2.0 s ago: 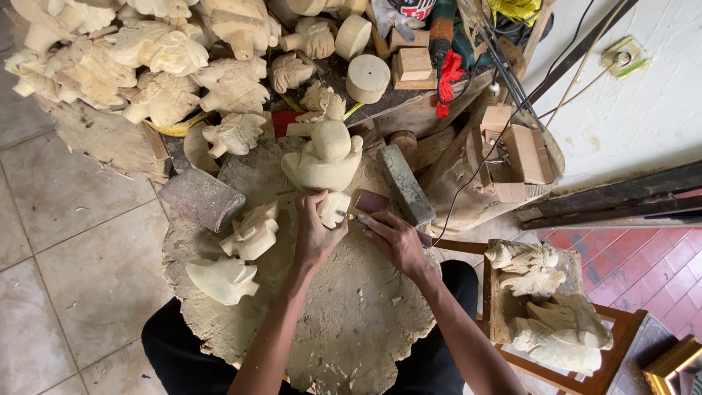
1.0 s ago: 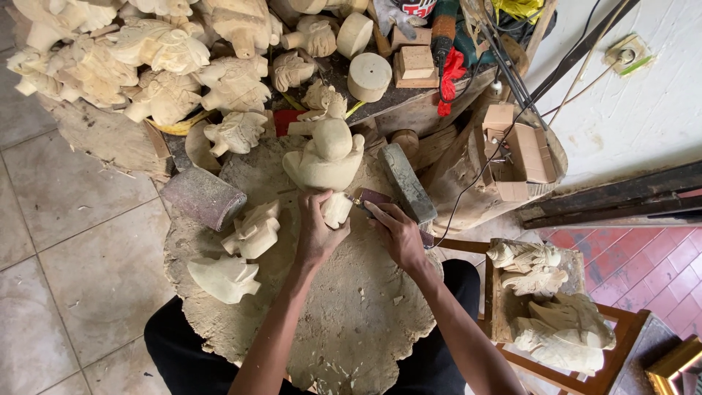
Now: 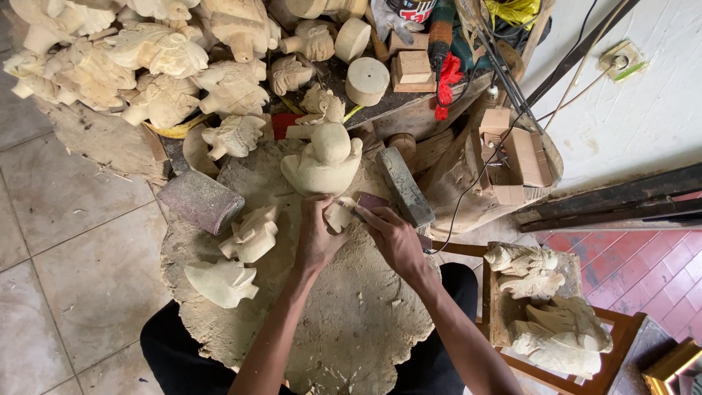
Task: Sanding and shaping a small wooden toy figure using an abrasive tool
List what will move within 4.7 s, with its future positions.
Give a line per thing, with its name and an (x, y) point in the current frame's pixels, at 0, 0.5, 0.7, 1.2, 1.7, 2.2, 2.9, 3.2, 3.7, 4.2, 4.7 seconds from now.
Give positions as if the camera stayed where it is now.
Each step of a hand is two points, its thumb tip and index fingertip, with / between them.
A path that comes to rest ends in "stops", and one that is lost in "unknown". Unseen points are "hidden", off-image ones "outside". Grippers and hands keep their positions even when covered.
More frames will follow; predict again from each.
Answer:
corded handheld rotary tool: (388, 232) (388, 234) (388, 236) (388, 238) (388, 239) (390, 240) (392, 242) stops
right hand: (367, 225)/(356, 211) (365, 226)/(355, 213) (361, 229)/(353, 215) (361, 233)/(350, 218) (362, 235)/(354, 223) (357, 237)/(350, 227) (367, 239)/(361, 227) (370, 237)/(366, 223) (372, 239)/(366, 226) (367, 239)/(362, 225) (366, 242)/(360, 227)

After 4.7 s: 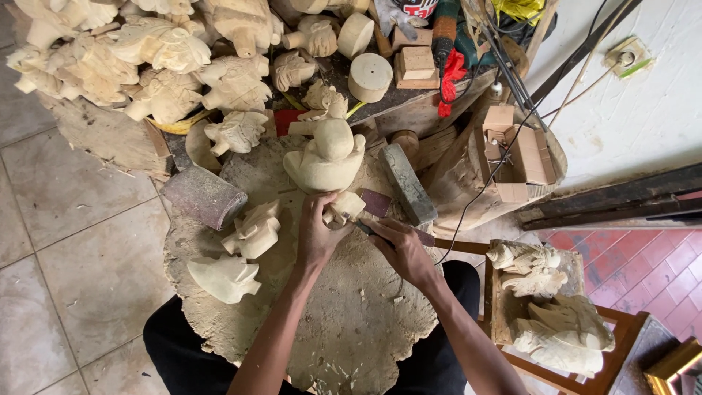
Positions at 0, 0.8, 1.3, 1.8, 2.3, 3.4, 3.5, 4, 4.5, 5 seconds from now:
corded handheld rotary tool: (393, 244) (401, 224) (399, 218) (400, 215) (397, 213) (395, 205) (394, 206) (396, 212) (398, 205) (401, 197)
left hand: (351, 225)/(335, 198) (359, 224)/(332, 198) (355, 236)/(343, 207) (362, 235)/(350, 206) (362, 233)/(349, 196) (354, 227)/(337, 186) stops
right hand: (370, 239)/(363, 224) (381, 224)/(375, 203) (380, 218)/(374, 204) (383, 217)/(378, 206) (379, 216)/(374, 206) (380, 210)/(369, 197) (378, 212)/(370, 200) (379, 219)/(369, 207) (383, 210)/(374, 200) (383, 202)/(370, 197)

